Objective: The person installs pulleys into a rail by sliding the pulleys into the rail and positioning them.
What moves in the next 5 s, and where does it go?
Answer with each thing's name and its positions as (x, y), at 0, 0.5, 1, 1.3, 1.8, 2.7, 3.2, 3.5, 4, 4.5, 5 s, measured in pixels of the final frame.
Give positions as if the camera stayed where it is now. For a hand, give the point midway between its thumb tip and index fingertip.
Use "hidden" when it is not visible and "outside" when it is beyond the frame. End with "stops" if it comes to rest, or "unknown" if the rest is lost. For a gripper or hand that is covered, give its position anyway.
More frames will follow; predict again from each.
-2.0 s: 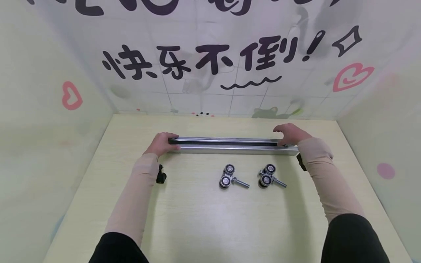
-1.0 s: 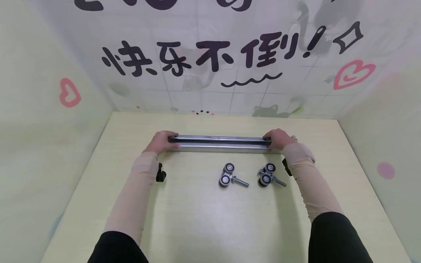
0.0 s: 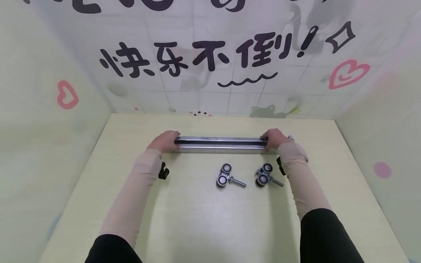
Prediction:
metal roller pulley with bolt: (226, 177) (226, 177) (226, 177) (225, 171) (224, 173) (221, 170) (217, 162) (222, 177) (221, 176) (221, 177) (219, 180)
left hand: (175, 142) (225, 161) (237, 183) (236, 183) (237, 183) (236, 178) (223, 169) (215, 167) (219, 168) (218, 170) (215, 169)

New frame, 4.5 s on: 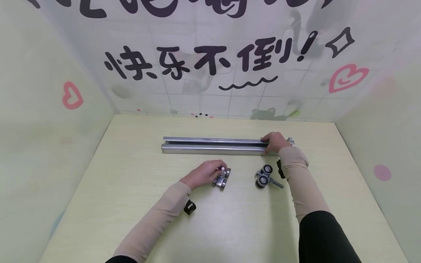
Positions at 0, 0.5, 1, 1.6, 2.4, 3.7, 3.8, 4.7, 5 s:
metal roller pulley with bolt: (222, 178) (220, 181) (214, 177) (214, 177) (214, 176) (180, 163) (177, 163) (155, 159) (150, 156)
left hand: (219, 171) (216, 171) (210, 171) (210, 173) (209, 173) (172, 158) (169, 156) (145, 150) (140, 148)

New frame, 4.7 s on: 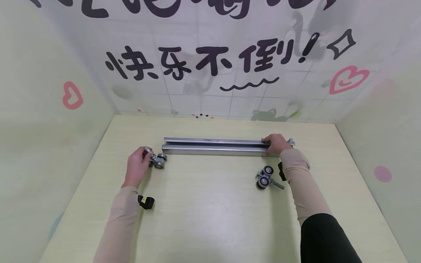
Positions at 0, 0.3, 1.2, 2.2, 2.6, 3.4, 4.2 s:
metal roller pulley with bolt: (156, 159) (151, 156) (154, 144) (159, 142) (161, 141) (163, 140) (172, 139)
left hand: (146, 151) (140, 148) (144, 136) (153, 135) (156, 135) (157, 135) (168, 135)

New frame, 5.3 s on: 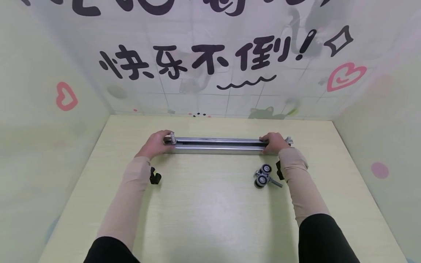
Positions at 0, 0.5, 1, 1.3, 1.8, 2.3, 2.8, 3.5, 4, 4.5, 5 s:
metal roller pulley with bolt: (172, 139) (172, 139) (172, 139) (172, 139) (172, 139) (173, 140) (173, 140) (184, 141) (189, 141) (199, 141) (210, 141)
right hand: (256, 145) (255, 146) (254, 146) (234, 140) (182, 134) (165, 137) (166, 136) (178, 135) (183, 136) (194, 135) (203, 136)

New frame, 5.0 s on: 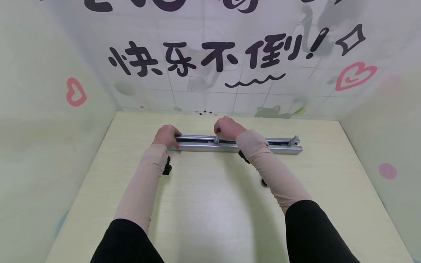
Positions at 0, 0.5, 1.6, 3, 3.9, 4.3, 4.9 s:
metal roller pulley with bolt: (217, 139) (223, 140) (234, 140) (245, 140) stops
right hand: (211, 134) (219, 135) (229, 135) (241, 136) (264, 142) stops

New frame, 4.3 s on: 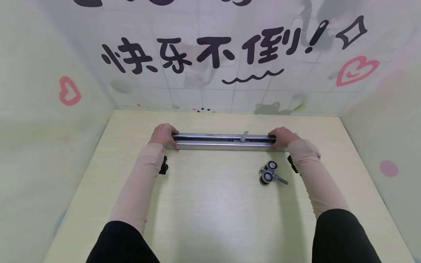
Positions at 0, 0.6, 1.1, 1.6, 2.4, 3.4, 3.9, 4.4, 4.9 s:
metal roller pulley with bolt: (270, 173) (270, 173) (270, 173) (270, 173) (269, 167) (269, 170) (268, 169) (266, 160) (266, 171)
left hand: (173, 140) (173, 141) (190, 134) (259, 165) (279, 181) (281, 180) (280, 179) (271, 168) (262, 160)

